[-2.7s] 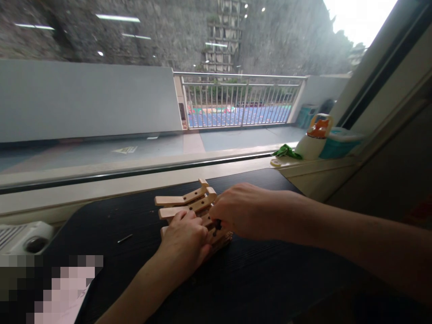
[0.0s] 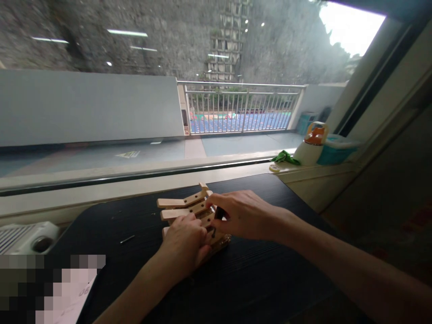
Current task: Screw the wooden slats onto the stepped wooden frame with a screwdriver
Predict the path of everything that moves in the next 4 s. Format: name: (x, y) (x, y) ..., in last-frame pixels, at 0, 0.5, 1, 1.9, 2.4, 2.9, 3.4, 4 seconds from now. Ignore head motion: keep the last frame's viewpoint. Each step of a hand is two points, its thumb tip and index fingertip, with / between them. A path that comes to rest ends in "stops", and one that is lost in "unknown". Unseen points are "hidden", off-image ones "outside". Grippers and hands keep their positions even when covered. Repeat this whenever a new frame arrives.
black-handled screwdriver: (219, 215) (214, 222) (213, 225) (215, 227) (214, 226) (219, 223) (214, 225) (213, 225)
right hand: (214, 219)/(211, 212) (211, 218)/(217, 219) (222, 218)/(223, 228) (220, 219)/(226, 226) (223, 218)/(225, 229) (224, 223)/(224, 224) (215, 221)/(219, 224) (221, 221)/(222, 228)

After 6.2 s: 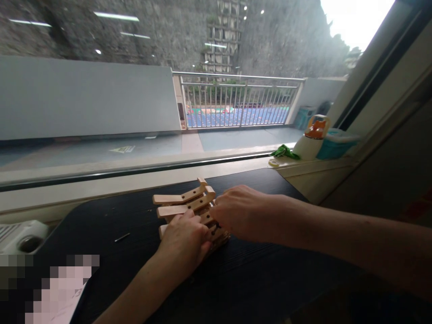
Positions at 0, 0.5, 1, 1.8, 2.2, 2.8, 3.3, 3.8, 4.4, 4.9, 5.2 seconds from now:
black-handled screwdriver: (217, 223) (221, 220) (220, 220) (223, 211) (234, 220) (226, 224) hidden hidden hidden hidden hidden
left hand: (210, 238)/(206, 244) (209, 239)/(206, 245) (209, 240)/(206, 245) (209, 239)/(205, 246) (209, 240)/(205, 238) (209, 242)/(205, 242) (210, 241)/(206, 237) (209, 239)/(206, 238) (211, 234)/(206, 237) stops
right hand: (226, 220)/(230, 230) (225, 220)/(218, 213) (228, 220)/(233, 223) (219, 216)/(223, 218) (230, 225)/(236, 225) (229, 222)/(227, 220) (229, 221)/(227, 220) (228, 221)/(226, 219) (241, 241)/(228, 232) (239, 242)/(225, 227) (242, 244)/(229, 232)

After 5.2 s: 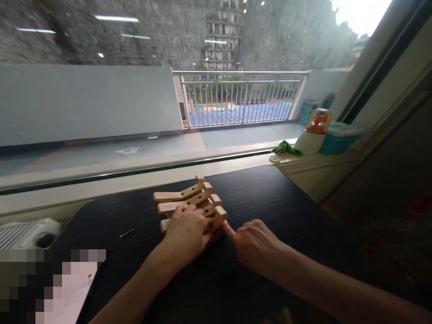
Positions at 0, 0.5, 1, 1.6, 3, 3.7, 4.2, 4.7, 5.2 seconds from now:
black-handled screwdriver: hidden (222, 207) (214, 210) (211, 210) (215, 203) (206, 218) (210, 220) stops
left hand: (212, 231)/(208, 233) (209, 230)/(206, 233) (210, 229)/(211, 224) (212, 228)/(208, 226) (207, 233)/(206, 234) (207, 233)/(203, 234) (206, 234)/(201, 239) stops
right hand: (240, 240)/(227, 228) (213, 208)/(218, 209) (206, 211)/(211, 214) (202, 211)/(208, 212) (205, 202)/(208, 205) (212, 214)/(216, 220) (215, 214)/(220, 223) (213, 213)/(218, 217) (218, 211)/(223, 215)

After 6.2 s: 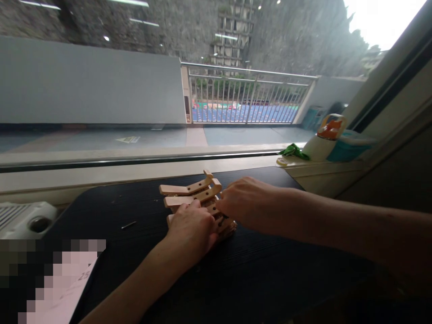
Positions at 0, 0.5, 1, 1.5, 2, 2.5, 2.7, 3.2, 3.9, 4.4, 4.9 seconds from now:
black-handled screwdriver: (225, 216) (228, 215) (246, 202) (242, 212) (230, 216) (233, 225) (234, 226) (229, 226) stops
left hand: (216, 232)/(210, 239) (215, 231)/(210, 238) (217, 231)/(210, 227) (217, 232)/(210, 232) (215, 238)/(210, 237) (218, 239)/(214, 236) (216, 240)/(215, 235) (215, 241)/(213, 237) (207, 254)/(209, 243) (213, 247)/(209, 250) (214, 247)/(211, 248)
right hand: (231, 209)/(237, 218) (231, 213)/(232, 216) (239, 203)/(249, 211) (241, 214)/(242, 216) (232, 217)/(234, 222) (239, 226)/(238, 232) (241, 228)/(241, 235) (239, 228)/(237, 240) (236, 219)/(239, 230) (230, 222)/(238, 227) (228, 218)/(237, 222)

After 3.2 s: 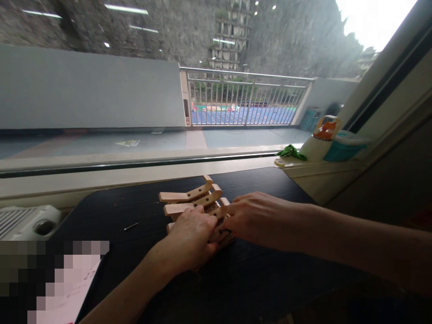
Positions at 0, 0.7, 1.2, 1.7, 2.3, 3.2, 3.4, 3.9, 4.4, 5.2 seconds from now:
black-handled screwdriver: (227, 225) (224, 226) (224, 227) (227, 225) (276, 236) (239, 227) (234, 226) (220, 230) (227, 223) (226, 226)
left hand: (214, 240)/(213, 237) (206, 253)/(209, 243) (212, 246)/(208, 249) (213, 246)/(210, 248) (120, 229)/(126, 233) (204, 230)/(208, 238) (216, 233)/(212, 241) (217, 242)/(215, 240) (216, 242)/(211, 241) (217, 242)/(213, 242)
right hand: (236, 227)/(234, 238) (233, 218)/(236, 229) (228, 221)/(235, 226) (226, 218)/(234, 222) (270, 232)/(282, 246) (244, 226)/(247, 232) (240, 226)/(244, 232) (224, 225)/(230, 236) (236, 221)/(234, 227) (234, 221)/(235, 230)

